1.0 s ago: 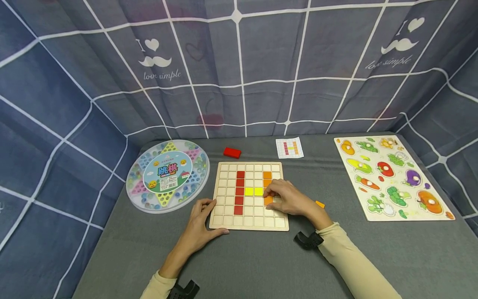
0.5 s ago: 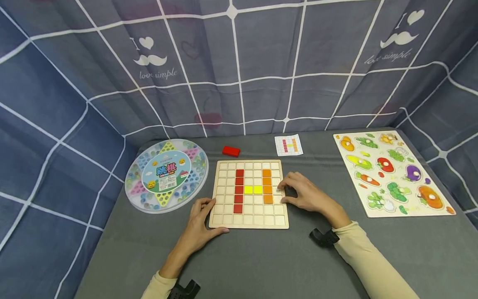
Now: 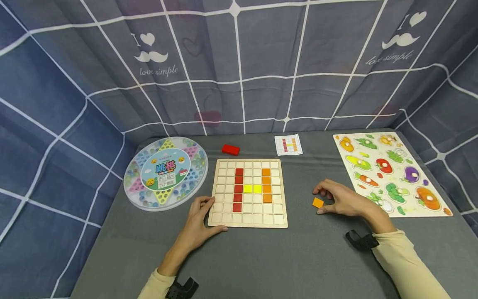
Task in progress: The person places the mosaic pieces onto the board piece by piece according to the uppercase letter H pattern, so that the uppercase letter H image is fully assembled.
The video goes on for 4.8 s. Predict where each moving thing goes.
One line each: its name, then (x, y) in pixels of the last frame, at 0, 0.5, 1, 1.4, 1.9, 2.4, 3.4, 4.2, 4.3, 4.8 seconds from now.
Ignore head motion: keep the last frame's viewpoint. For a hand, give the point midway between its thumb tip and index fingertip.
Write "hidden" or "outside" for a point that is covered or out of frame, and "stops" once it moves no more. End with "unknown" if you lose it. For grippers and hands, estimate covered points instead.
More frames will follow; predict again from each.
orange square mosaic tile: (317, 203) (318, 203) (318, 203) (318, 203) (318, 203) (315, 202) (268, 209) (267, 209) (267, 208) hidden
right hand: (315, 205) (319, 208) (319, 207) (318, 207) (318, 207) (316, 206) (269, 212) stops

